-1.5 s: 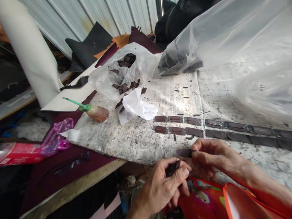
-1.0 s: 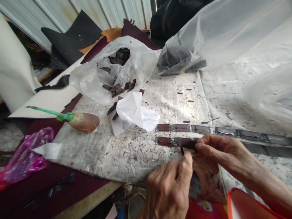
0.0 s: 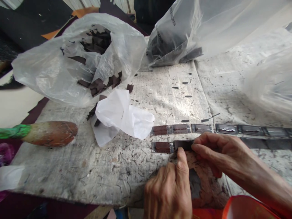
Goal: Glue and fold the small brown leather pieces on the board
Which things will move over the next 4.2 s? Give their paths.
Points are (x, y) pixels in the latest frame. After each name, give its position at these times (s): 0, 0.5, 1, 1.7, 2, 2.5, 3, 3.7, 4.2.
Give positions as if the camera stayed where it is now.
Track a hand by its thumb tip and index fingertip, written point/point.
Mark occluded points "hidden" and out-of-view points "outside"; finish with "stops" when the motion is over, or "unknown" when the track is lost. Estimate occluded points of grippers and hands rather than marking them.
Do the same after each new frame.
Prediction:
bunch of small brown leather pieces: (195, 182) (193, 183) (192, 182) (189, 184) (189, 182) (161, 204) (155, 214) outside outside
left hand: (174, 176)/(181, 151) (173, 173)/(181, 149) (173, 174)/(182, 148) (171, 178)/(182, 153) (171, 181)/(182, 154) (192, 207)/(186, 173) outside/(184, 199) outside outside
right hand: (187, 150)/(196, 155) (218, 163)/(206, 151) (216, 164)/(197, 152) (202, 168)/(191, 153) (199, 165)/(183, 150) (204, 157)/(182, 153) (184, 144)/(182, 144) (183, 210)/(187, 216) (189, 199)/(187, 202)

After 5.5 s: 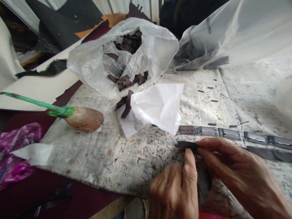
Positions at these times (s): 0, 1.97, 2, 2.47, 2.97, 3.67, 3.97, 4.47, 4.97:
bunch of small brown leather pieces: (204, 184) (198, 176) (198, 177) (200, 177) (196, 173) (172, 158) (187, 166) (188, 167) (181, 163)
left hand: (185, 175)/(190, 153) (181, 170)/(185, 148) (182, 170)/(185, 147) (180, 171)/(188, 149) (178, 173)/(186, 147) (170, 157)/(181, 151) (167, 167)/(184, 144) (168, 167)/(184, 144) (167, 165)/(182, 144)
right hand: (198, 151)/(195, 148) (214, 175)/(198, 151) (214, 172)/(199, 151) (217, 173)/(196, 147) (219, 160)/(199, 149) (231, 150)/(217, 145) (227, 162)/(206, 148) (223, 158)/(204, 146) (218, 156)/(200, 146)

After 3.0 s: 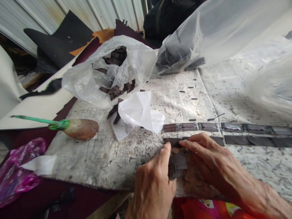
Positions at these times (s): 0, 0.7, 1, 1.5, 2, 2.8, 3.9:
bunch of small brown leather pieces: (177, 165) (157, 154) (171, 160) (171, 160) (166, 158) (187, 187) (220, 175)
left hand: (162, 166)/(170, 144) (155, 154)/(164, 147) (154, 162)/(168, 141) (155, 163)/(167, 141) (154, 161)/(167, 141) (194, 189)/(199, 187) (240, 180)/(217, 179)
right hand: (197, 151)/(180, 144) (201, 141)/(192, 138) (203, 151)/(185, 142) (200, 149)/(184, 141) (197, 147)/(183, 141) (203, 192)/(188, 188) (260, 191)/(238, 174)

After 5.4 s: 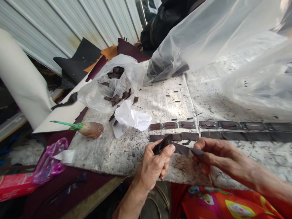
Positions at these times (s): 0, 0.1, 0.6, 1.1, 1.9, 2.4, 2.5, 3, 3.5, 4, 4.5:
bunch of small brown leather pieces: (165, 145) (164, 145) (157, 149) (149, 143) (151, 149) (136, 128) (136, 123) (131, 121) (126, 127) (140, 137) (145, 136)
small dark brown leather strip: (197, 151) (198, 152) (193, 157) (189, 144) (155, 128) (155, 128) (155, 127) (155, 128) (159, 127) (164, 127) (168, 126)
small dark brown leather strip: hidden hidden hidden hidden (171, 123) (170, 122) (169, 121) (168, 122) (172, 120) (181, 120) (185, 121)
crumpled white sheet: (130, 117) (130, 117) (130, 117) (130, 117) (130, 117) (127, 116) (127, 112) (122, 108) (120, 112) (122, 109) (122, 109)
left hand: (176, 145)/(168, 156) (176, 145)/(167, 156) (161, 145)/(152, 158) (155, 142)/(150, 160) (147, 146)/(153, 136) (125, 130)/(135, 124) (126, 123)/(133, 120) (127, 122)/(133, 112) (123, 125)/(129, 115) (139, 132)/(144, 123) (142, 130)/(148, 131)
right hand: (195, 153)/(196, 159) (196, 153)/(197, 157) (192, 162)/(205, 178) (187, 148)/(187, 154) (157, 130)/(166, 134) (157, 128)/(165, 133) (156, 128)/(164, 134) (155, 129)/(164, 134) (158, 125)/(167, 132) (165, 124)/(175, 134) (170, 125)/(177, 135)

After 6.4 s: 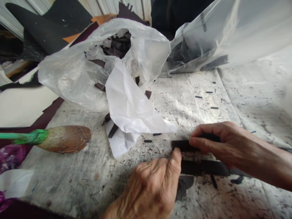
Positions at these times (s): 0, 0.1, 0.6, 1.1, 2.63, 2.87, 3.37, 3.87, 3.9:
bunch of small brown leather pieces: (184, 186) (184, 186) (183, 185) (183, 185) (173, 173) (167, 164) (167, 161) (161, 159) (163, 161)
small dark brown leather strip: (210, 138) (214, 132) (226, 143) (208, 141) hidden hidden hidden hidden hidden
left hand: (167, 174)/(180, 152) (167, 174)/(181, 152) (156, 182)/(182, 153) (158, 177)/(181, 150) (157, 171)/(176, 143) (156, 165)/(176, 143) (151, 165)/(173, 144) (153, 163)/(174, 148) (154, 163)/(175, 147)
right hand: (186, 144)/(192, 151) (193, 134)/(195, 143) (200, 145)/(201, 153) (195, 142)/(203, 151) (231, 168)/(194, 143) (221, 157)/(194, 143) (218, 154)/(190, 143) (221, 160)/(190, 147) (221, 160)/(190, 147)

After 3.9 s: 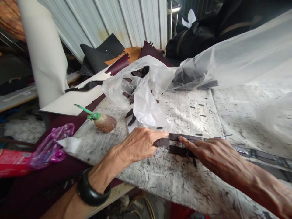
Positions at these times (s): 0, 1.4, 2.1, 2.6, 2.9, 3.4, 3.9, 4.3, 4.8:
bunch of small brown leather pieces: (161, 142) (160, 143) (201, 172) (193, 168) (194, 163) (194, 163) (194, 161) stops
small dark brown leather strip: hidden (223, 153) (221, 180) (204, 143) (193, 138) (192, 137) (192, 137) (195, 137) (196, 137)
left hand: (155, 142)/(170, 135) (157, 147)/(167, 138) (214, 178)/(209, 188) (184, 158)/(192, 152) (185, 152)/(193, 145) (183, 155)/(191, 140) (177, 154)/(189, 139) stops
right hand: (202, 150)/(181, 138) (214, 156)/(197, 137) (213, 188)/(196, 168) (207, 143)/(204, 143) (198, 139)/(195, 138) (194, 138)/(193, 138) (193, 139)/(192, 137) (199, 133)/(196, 133) (209, 133)/(206, 134)

